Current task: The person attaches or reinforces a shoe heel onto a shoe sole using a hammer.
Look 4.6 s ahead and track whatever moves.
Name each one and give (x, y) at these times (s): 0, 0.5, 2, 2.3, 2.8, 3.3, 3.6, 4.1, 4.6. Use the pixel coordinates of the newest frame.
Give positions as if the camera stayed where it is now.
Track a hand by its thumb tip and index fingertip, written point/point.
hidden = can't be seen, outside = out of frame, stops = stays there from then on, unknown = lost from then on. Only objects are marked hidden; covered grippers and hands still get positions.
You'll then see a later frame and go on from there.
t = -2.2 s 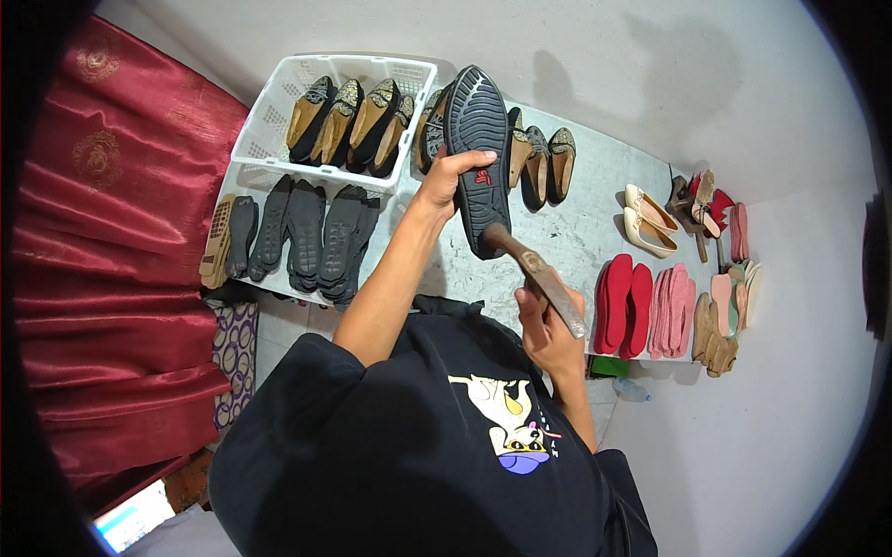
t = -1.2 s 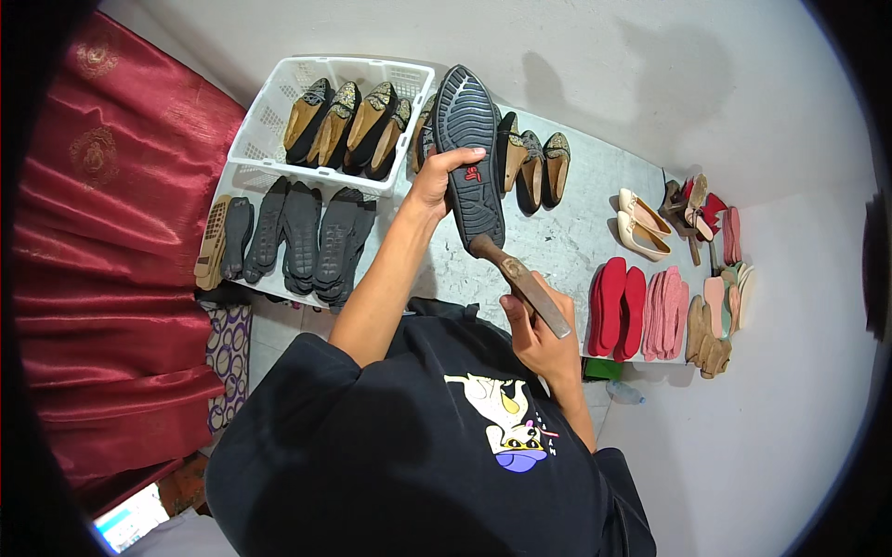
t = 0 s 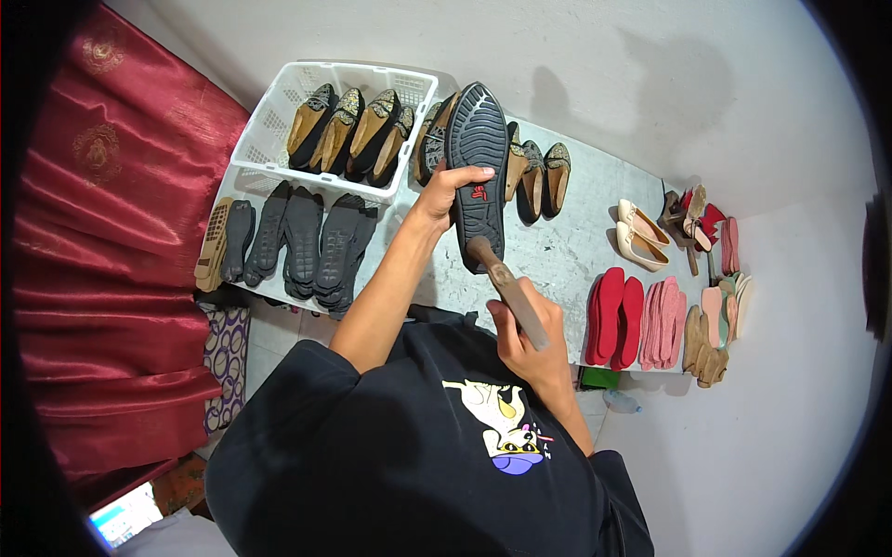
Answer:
black shoe with ribbed sole and red logo: (478, 181) (478, 185) (478, 187) (482, 192) (485, 193) (490, 199) (490, 203) stops
rusty cobbler's hammer: (505, 284) (503, 279) (524, 271) (516, 268) (507, 271) (504, 260) (508, 261) (522, 276) (519, 262)
left hand: (487, 172)/(494, 162) (488, 178)/(493, 165) (488, 183)/(494, 168) (493, 193)/(496, 168) (497, 193)/(501, 169) (501, 201)/(504, 174) (503, 200)/(505, 178) (502, 196)/(505, 175) (508, 200)/(510, 180)
right hand: (490, 305)/(506, 303) (488, 302)/(505, 300) (502, 290)/(511, 286) (499, 291)/(510, 287) (490, 295)/(504, 289) (491, 287)/(505, 282) (496, 288)/(505, 283) (501, 295)/(511, 291) (506, 288)/(515, 282)

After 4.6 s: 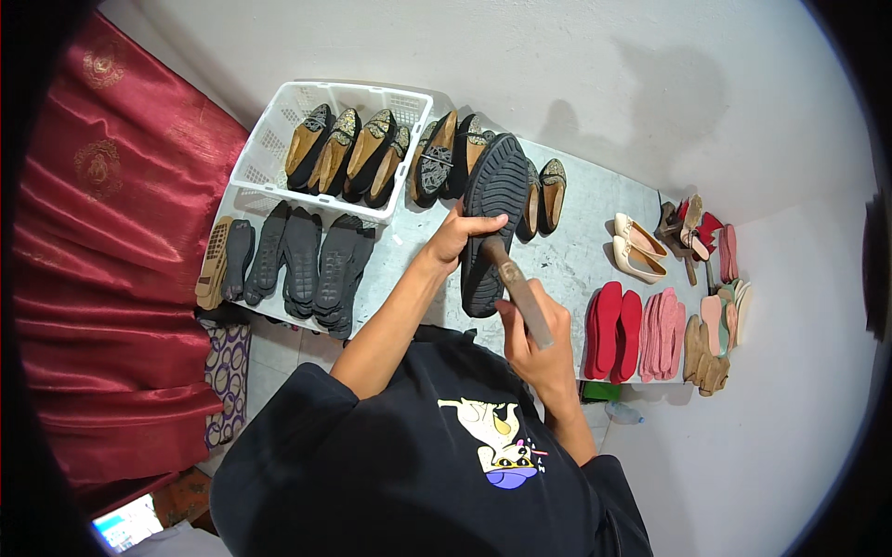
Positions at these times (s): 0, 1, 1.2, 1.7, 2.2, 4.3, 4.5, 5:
black shoe with ribbed sole and red logo: (491, 227) (486, 216) (483, 209) (466, 198) (470, 199) (488, 223) (494, 233) (504, 241)
rusty cobbler's hammer: (514, 283) (497, 299) (498, 305) (507, 309) (524, 293) (530, 273) (532, 271) (520, 267)
left hand: (503, 220)/(506, 200) (497, 210)/(503, 191) (492, 198)/(499, 191) (477, 181)/(486, 180) (481, 186)/(492, 187) (485, 260)/(503, 207) (490, 267)/(510, 218) (488, 272)/(511, 236)
right hand: (502, 308)/(511, 302) (484, 328)/(497, 320) (487, 332)/(499, 325) (494, 332)/(509, 327) (507, 311)/(514, 313) (507, 287)/(514, 289) stops

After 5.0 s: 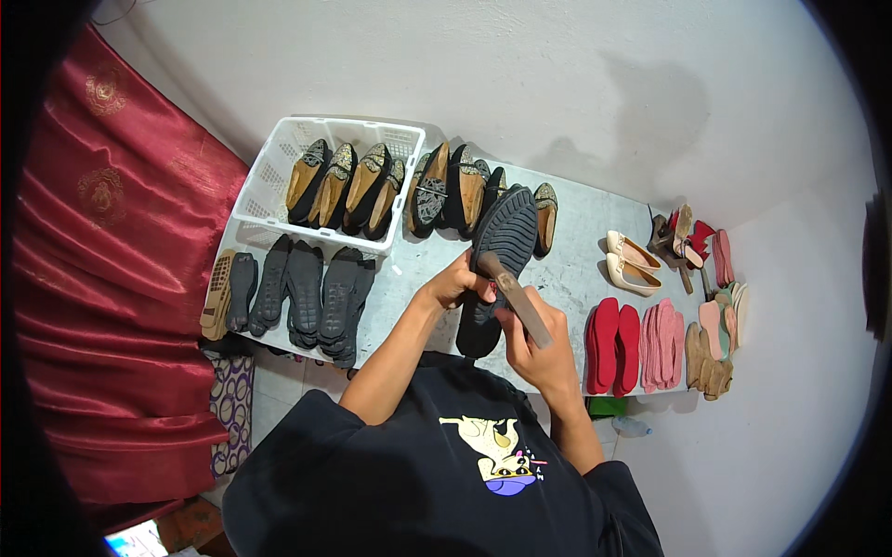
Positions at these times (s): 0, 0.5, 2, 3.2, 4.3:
black shoe with ribbed sole and red logo: (498, 267) (495, 270) (487, 273) (487, 285) (478, 272)
rusty cobbler's hammer: (513, 291) (513, 276) (568, 228) (538, 245) (528, 305)
left hand: (485, 297)/(504, 262) (484, 298)/(502, 263) (471, 299)/(501, 258) (477, 290)/(502, 268) (464, 283)/(487, 264)
right hand: (502, 316)/(510, 307) (500, 299)/(503, 285) (528, 242)/(538, 232) (513, 260)/(518, 265) (506, 320)/(515, 316)

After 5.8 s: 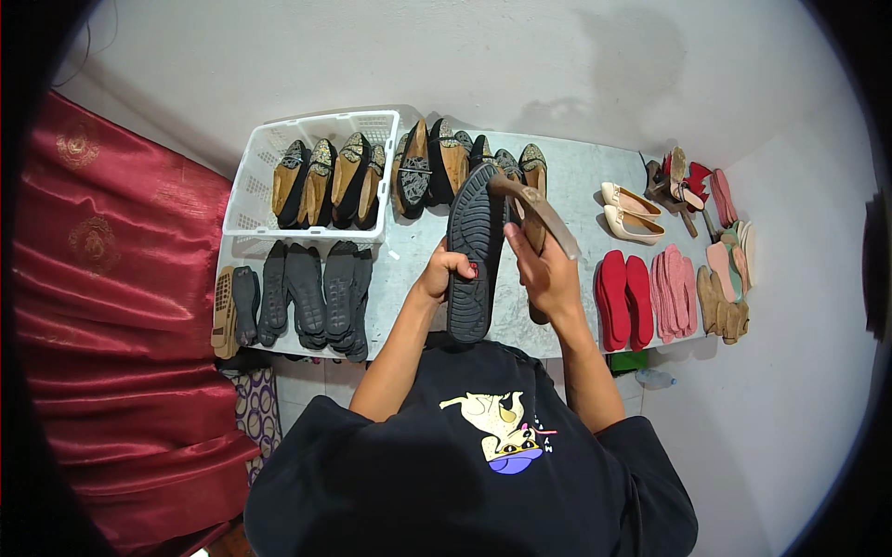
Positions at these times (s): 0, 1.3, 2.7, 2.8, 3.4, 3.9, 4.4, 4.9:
black shoe with ribbed sole and red logo: (475, 253) (472, 251) (455, 240) (454, 240) (454, 237) (455, 212) (460, 208) (488, 226)
rusty cobbler's hammer: (534, 210) (546, 226) (510, 274) (518, 276) (513, 293) (514, 295) (537, 312) (558, 280)
left hand: (466, 269)/(485, 236) (463, 266)/(484, 233) (447, 257)/(462, 225) (445, 256)/(462, 224) (448, 253)/(460, 223) (446, 229)/(468, 207) (455, 218)/(474, 200) (482, 236)/(504, 214)
right hand: (509, 227)/(514, 231) (519, 243)/(532, 261) (492, 297)/(498, 290) (493, 297)/(498, 290) (493, 311)/(498, 301) (497, 317)/(504, 308) (495, 324)/(520, 311) (505, 304)/(545, 276)

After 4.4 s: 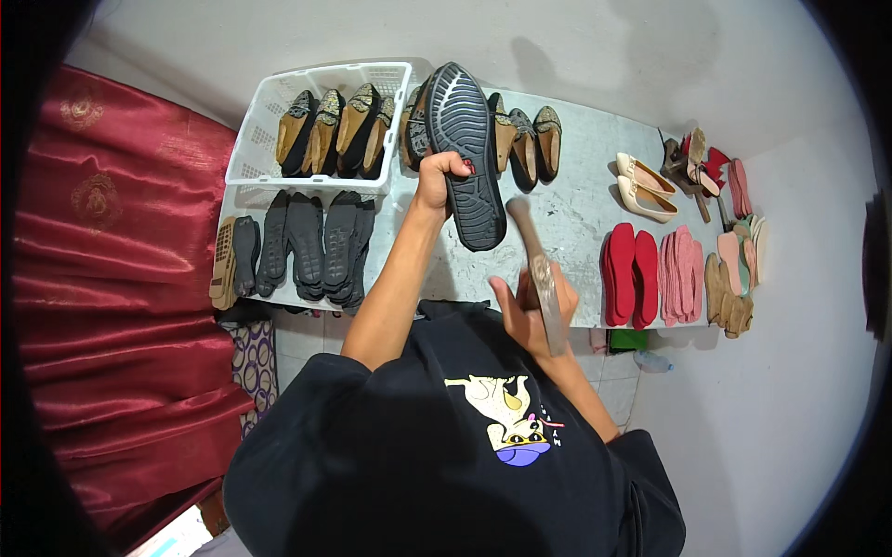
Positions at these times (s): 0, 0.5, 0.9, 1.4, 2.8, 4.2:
black shoe with ribbed sole and red logo: (467, 159) (495, 179) (504, 183) (451, 164) (415, 148) (445, 167)
rusty cobbler's hammer: (539, 273) (564, 242) (584, 245) (555, 263) (487, 265) (502, 235)
left hand: (460, 169)/(482, 152) (487, 188)/(513, 169) (499, 194)/(520, 172) (448, 172)/(460, 156) (421, 152)/(398, 134) (450, 183)/(444, 148)
right hand: (494, 281)/(522, 270) (506, 261)/(551, 235) (527, 264)/(564, 237) (527, 274)/(540, 273) (481, 279)/(499, 275) (483, 255)/(499, 258)

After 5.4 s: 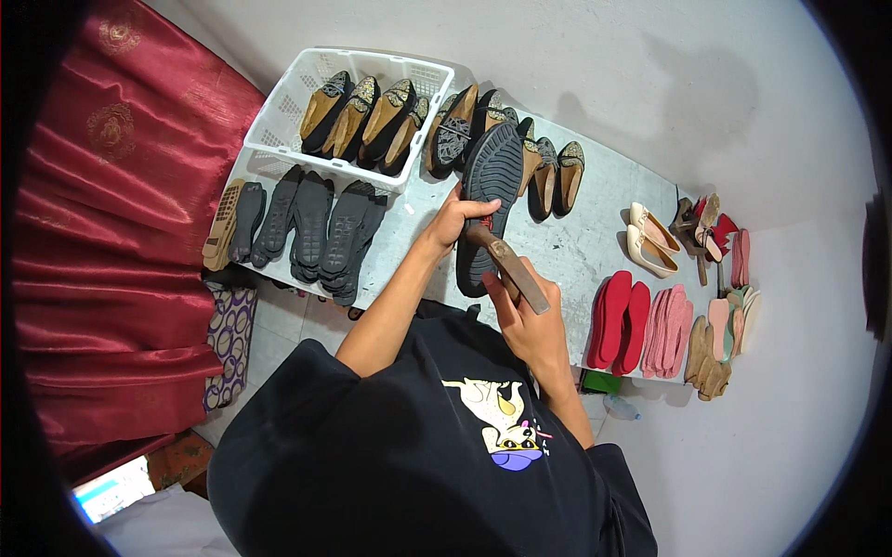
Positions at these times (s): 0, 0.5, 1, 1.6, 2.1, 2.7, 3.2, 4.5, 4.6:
black shoe with ribbed sole and red logo: (488, 210) (490, 211) (491, 214) (500, 231) (499, 231) (499, 232) (499, 222) (496, 208) (496, 210)
rusty cobbler's hammer: (507, 260) (527, 251) (549, 253) (527, 245) (534, 216) (572, 176) (582, 173) (554, 250) (543, 251)
left hand: (496, 202)/(496, 182) (499, 201)/(502, 190) (499, 211)/(501, 188) (500, 250)/(516, 224) (494, 252)/(519, 210) (491, 251)/(515, 217) (492, 243)/(519, 209) (491, 227)/(512, 196) (492, 228)/(512, 195)
right hand: (490, 279)/(504, 283) (508, 268)/(520, 275) (528, 264)/(537, 263) (511, 261)/(519, 259) (510, 233)/(517, 219) (549, 187)/(556, 172) (562, 186)/(571, 167) (535, 260)/(545, 260) (526, 268)/(540, 266)

